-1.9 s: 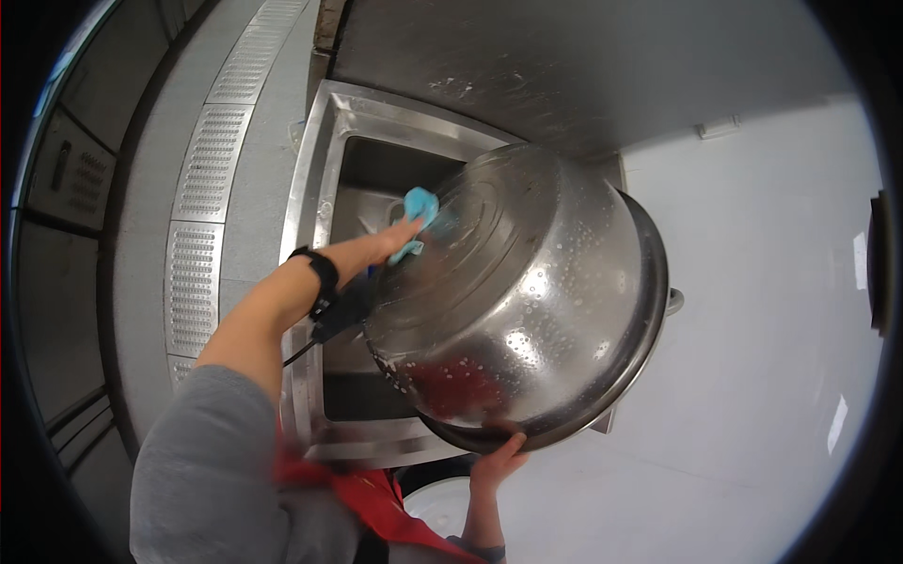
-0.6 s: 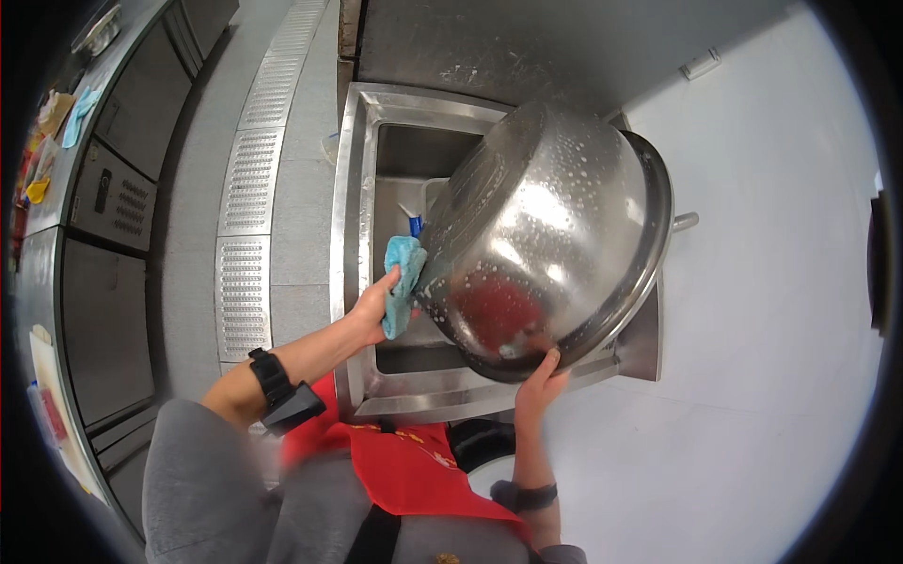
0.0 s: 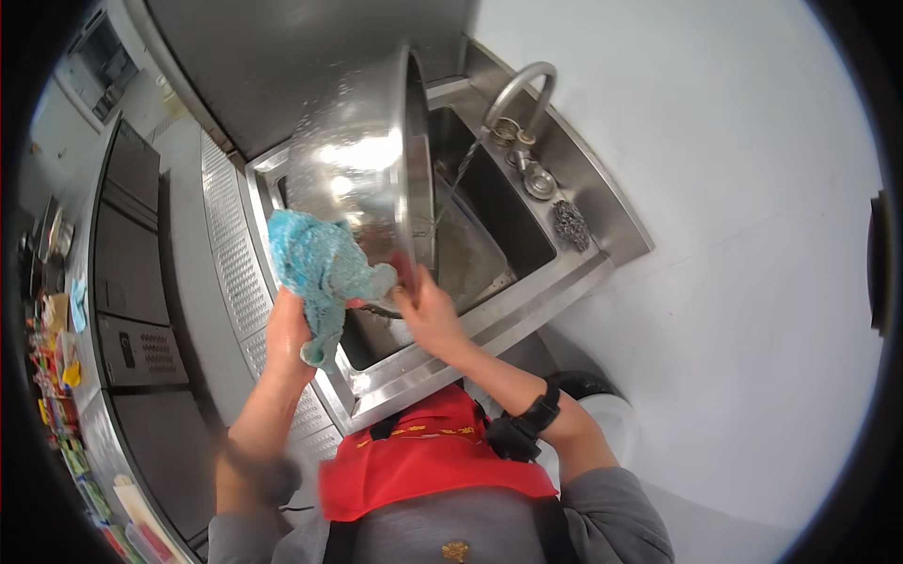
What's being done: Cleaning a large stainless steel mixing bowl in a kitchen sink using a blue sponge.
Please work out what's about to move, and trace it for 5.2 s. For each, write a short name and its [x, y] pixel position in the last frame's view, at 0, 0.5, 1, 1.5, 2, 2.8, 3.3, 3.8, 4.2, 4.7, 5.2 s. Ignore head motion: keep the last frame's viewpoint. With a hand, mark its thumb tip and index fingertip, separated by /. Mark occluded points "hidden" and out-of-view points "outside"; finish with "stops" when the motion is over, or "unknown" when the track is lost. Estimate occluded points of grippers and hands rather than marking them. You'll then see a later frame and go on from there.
large stainless steel mixing bowl: [367, 183] [371, 193] [365, 198] [365, 198] [365, 198] [365, 198] [365, 198] [359, 202] [368, 191] [369, 190] [361, 206]
blue cleaning cloth: [322, 271] [336, 235] [425, 260] [430, 255] [430, 255] [430, 255] [430, 255] [417, 206] [340, 281] [442, 191] [361, 293]
left hand: [297, 270]/[329, 255] [314, 237]/[339, 224] [410, 268]/[399, 244] [391, 226]/[388, 221] [455, 169]/[464, 176] [432, 160]/[434, 156] [391, 246]/[374, 227] [320, 324]/[306, 323] [312, 270]/[310, 274] [280, 193]/[276, 214] [358, 344]/[352, 342]
right hand: [398, 289]/[403, 276] [347, 320]/[342, 282] [419, 268]/[411, 256] [459, 165]/[452, 174] [463, 165]/[452, 169] [445, 158]/[432, 167] [431, 233]/[427, 230] [441, 232]/[426, 218] [351, 308]/[345, 296] [466, 240]/[450, 225] [387, 346]/[366, 328]

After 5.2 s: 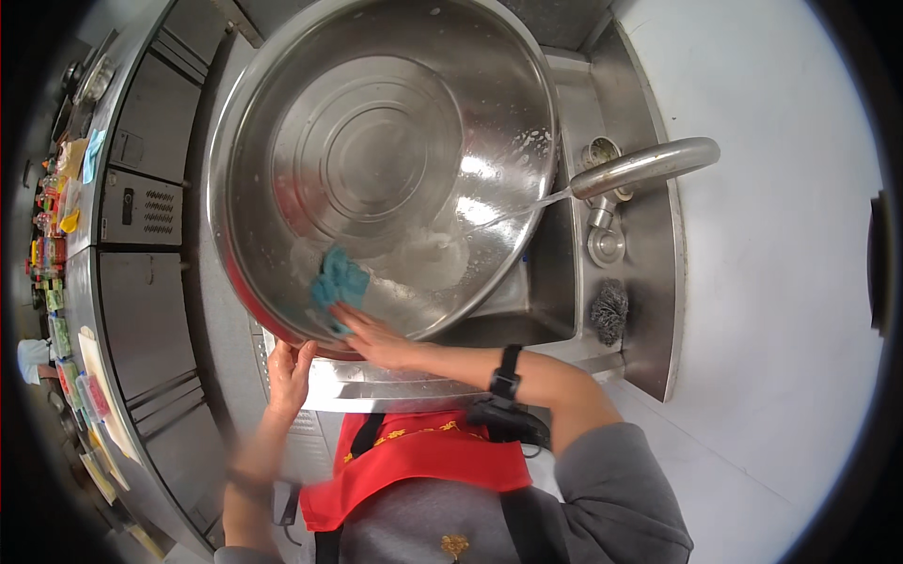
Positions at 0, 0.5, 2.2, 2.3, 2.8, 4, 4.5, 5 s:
blue cleaning cloth: [339, 282] [514, 206] [488, 223] [504, 194] [274, 225] [456, 241] [411, 261] [485, 269]
left hand: [312, 342]/[309, 334] [274, 309]/[276, 323] [259, 265]/[252, 275] [246, 238]/[236, 257] [255, 256]/[259, 257] [250, 261]/[258, 264] [302, 327]/[299, 317] [275, 300]/[282, 302]
right hand: [349, 340]/[337, 309] [508, 261]/[499, 239] [499, 266]/[483, 247] [509, 246]/[503, 224] [276, 259]/[271, 215] [471, 288]/[458, 273] [376, 310]/[382, 279] [509, 291]/[502, 283]

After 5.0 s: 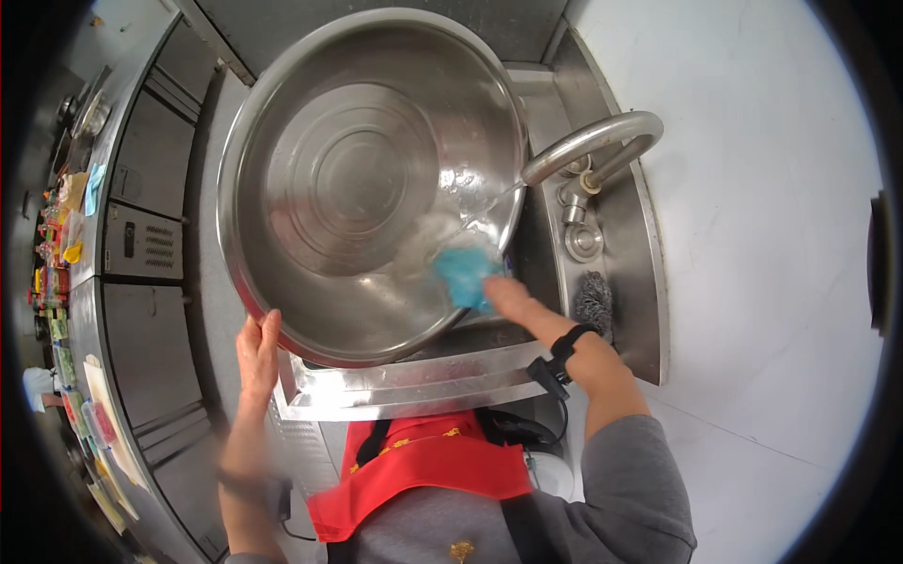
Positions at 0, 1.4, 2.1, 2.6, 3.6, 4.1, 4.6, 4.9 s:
large stainless steel mixing bowl: [372, 188] [285, 220] [315, 264] [320, 244] [341, 239] [347, 232] [337, 262] [361, 233]
blue cleaning cloth: [467, 275] [499, 256] [499, 256] [499, 256] hidden hidden hidden hidden
left hand: [272, 310]/[278, 314] [304, 361]/[289, 344] [170, 306]/[181, 289] [182, 285]/[190, 276] [216, 284]/[224, 283] [227, 274]/[238, 277] [266, 279]/[275, 287] [248, 228]/[232, 204]
right hand: [497, 298]/[490, 291] [391, 312]/[396, 311] [468, 281]/[467, 285] [586, 230]/[579, 231] [596, 222]/[593, 216] [496, 185]/[489, 189] [530, 154]/[526, 166] [493, 137]/[493, 144]

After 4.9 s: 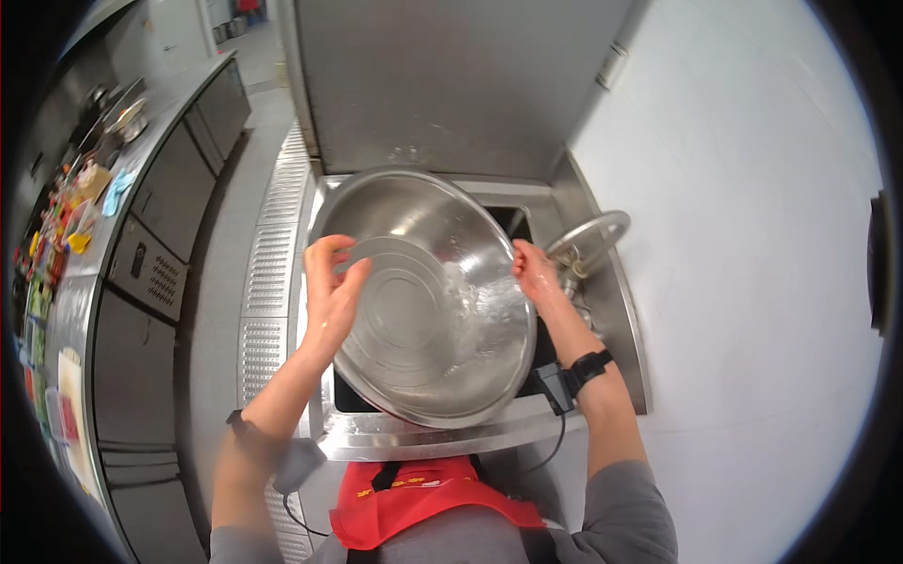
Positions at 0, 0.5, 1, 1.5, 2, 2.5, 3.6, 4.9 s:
steel wool scrubber: [590, 364] [590, 364] [590, 364] [590, 364] [574, 344] [583, 329] [541, 314] [460, 340]
left hand: [367, 263]/[352, 243] [519, 257]/[526, 270] [490, 276]/[484, 274] [348, 336]/[345, 303] [353, 364]/[302, 326] [378, 346]/[329, 308] [366, 384]/[362, 376] [378, 407]/[366, 398]
right hand: [519, 240]/[518, 245] [535, 336]/[528, 334] [514, 366]/[514, 352] [544, 366]/[545, 349] [569, 356]/[583, 331] [576, 341]/[587, 321] [541, 324]/[542, 304] [472, 350]/[468, 330]

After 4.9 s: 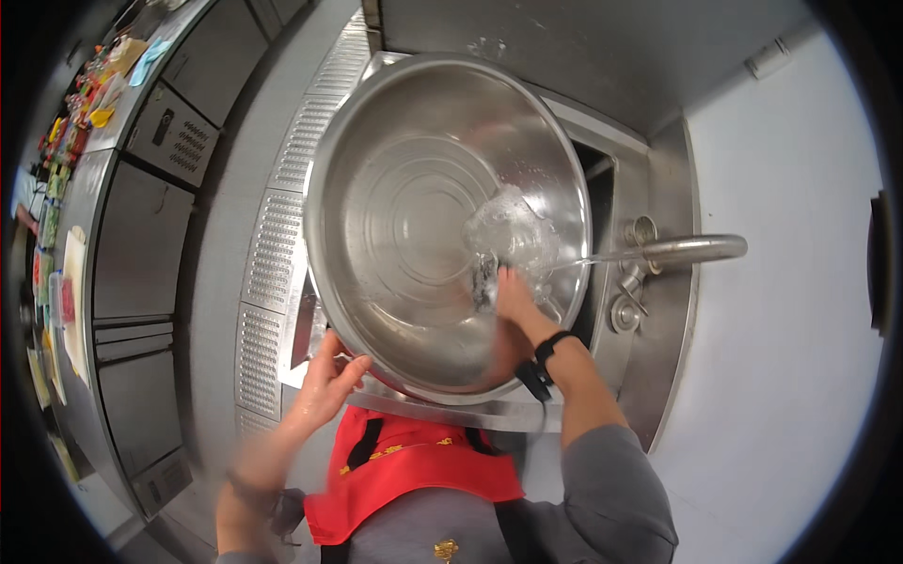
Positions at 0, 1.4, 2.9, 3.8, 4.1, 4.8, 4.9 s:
large stainless steel mixing bowl: [447, 228] [452, 246] [433, 230] [428, 231] [425, 233] [439, 233] [424, 234]
steel wool scrubber: [488, 279] hidden [614, 373] stops
left hand: [368, 361]/[358, 343] [330, 297]/[301, 261] [352, 363]/[344, 341] [355, 364]/[345, 336] [294, 285]/[303, 289] [322, 303]/[325, 293] [287, 256]/[292, 258]
right hand: [497, 295]/[500, 271] [612, 277]/[603, 271] [530, 320]/[560, 306] [534, 306]/[560, 294] [515, 351]/[536, 332] [542, 311]/[565, 298] [521, 327]/[548, 318]

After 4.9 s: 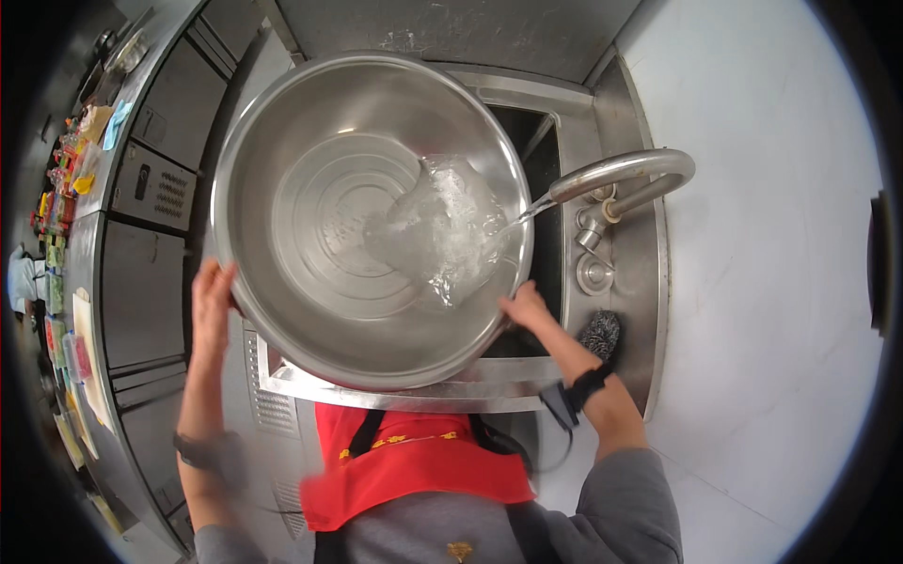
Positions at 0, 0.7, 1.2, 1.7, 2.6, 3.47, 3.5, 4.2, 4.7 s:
large stainless steel mixing bowl: [371, 221] [365, 212] [335, 201] [313, 216] [351, 221] [318, 213] [317, 214] [303, 217] [307, 221]
blue cleaning cloth: hidden [524, 275] [524, 275] [524, 275] hidden [496, 259] [496, 257] [446, 272] [487, 287]
left hand: [230, 263]/[240, 264] [261, 246]/[266, 213] [495, 261]/[432, 239] [489, 383]/[382, 228] [213, 272]/[221, 243] [199, 267]/[201, 239] [199, 267]/[201, 240] [206, 262]/[210, 239] [208, 261]/[212, 234]
right hand: [498, 300]/[528, 287] [470, 322]/[473, 321] [404, 328]/[410, 329] [391, 331]/[398, 335] [497, 294]/[504, 292] [504, 272]/[511, 260] [504, 262]/[514, 250] [473, 298]/[475, 284] [518, 303]/[527, 293]

